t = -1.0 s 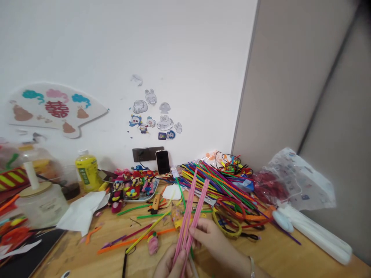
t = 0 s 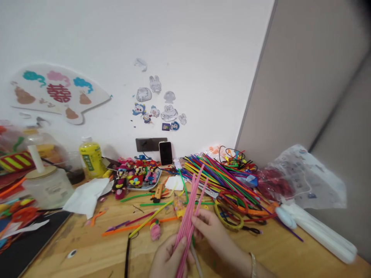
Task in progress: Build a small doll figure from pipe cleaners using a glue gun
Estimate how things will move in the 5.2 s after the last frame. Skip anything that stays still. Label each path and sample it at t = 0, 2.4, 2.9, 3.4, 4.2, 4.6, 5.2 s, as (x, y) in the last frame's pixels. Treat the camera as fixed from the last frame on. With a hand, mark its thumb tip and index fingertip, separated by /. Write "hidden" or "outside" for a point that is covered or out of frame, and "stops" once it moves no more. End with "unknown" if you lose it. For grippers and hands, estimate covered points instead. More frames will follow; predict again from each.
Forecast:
bundle of pink pipe cleaners: (187, 226) (196, 230) (198, 230) (194, 235) (187, 251) (187, 245) (190, 242)
right hand: (189, 217)/(191, 225) (193, 216)/(194, 221) (200, 209)/(196, 219) (194, 212)/(184, 226) (185, 218)/(183, 226) (189, 214)/(184, 227) (192, 211)/(181, 220)

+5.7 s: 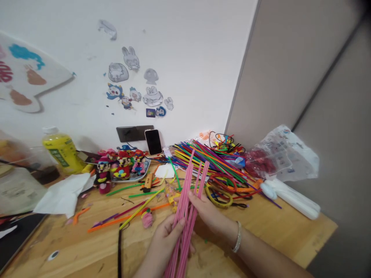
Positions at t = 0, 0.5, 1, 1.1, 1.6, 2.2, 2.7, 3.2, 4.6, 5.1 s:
bundle of pink pipe cleaners: (183, 222) (184, 223) (183, 223) (183, 223) (184, 224) (182, 224) (184, 222) (186, 222) (195, 219) (201, 220)
right hand: (189, 191)/(180, 204) (181, 201)/(172, 210) (180, 201)/(171, 215) (180, 202)/(171, 215) (190, 188)/(181, 204) (192, 186)/(189, 192) (198, 181)/(196, 190) (195, 183)/(195, 191) (210, 171)/(206, 184) (213, 168)/(208, 173)

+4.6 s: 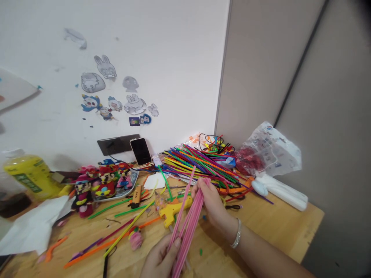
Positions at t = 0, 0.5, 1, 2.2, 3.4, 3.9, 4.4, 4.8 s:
bundle of pink pipe cleaners: (187, 233) (193, 233) (190, 233) (184, 246) (170, 244) stops
right hand: (199, 178)/(196, 192) (202, 174)/(198, 180) (203, 175)/(202, 185) (179, 198)/(182, 207) (176, 201)/(169, 210) (178, 202)/(176, 220) (179, 200)/(183, 211) (179, 200)/(182, 210)

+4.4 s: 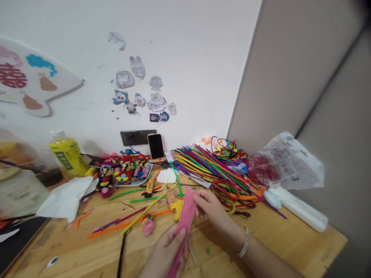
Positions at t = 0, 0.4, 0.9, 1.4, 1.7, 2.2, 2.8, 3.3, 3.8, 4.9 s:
left hand: (189, 227)/(188, 241) (190, 228)/(189, 243) (190, 228)/(189, 242) (191, 229)/(193, 239) (191, 228)/(195, 236) (191, 228)/(195, 237) (189, 229)/(197, 230) (187, 229)/(197, 227) (190, 230)/(196, 228) (191, 229)/(197, 232)
right hand: (192, 195)/(194, 206) (192, 195)/(193, 205) (190, 196)/(192, 206) (190, 197)/(191, 205) (194, 193)/(197, 203) (194, 193)/(194, 198) (187, 201)/(184, 204) (186, 202)/(181, 203) (190, 197)/(185, 204) (188, 201)/(183, 208)

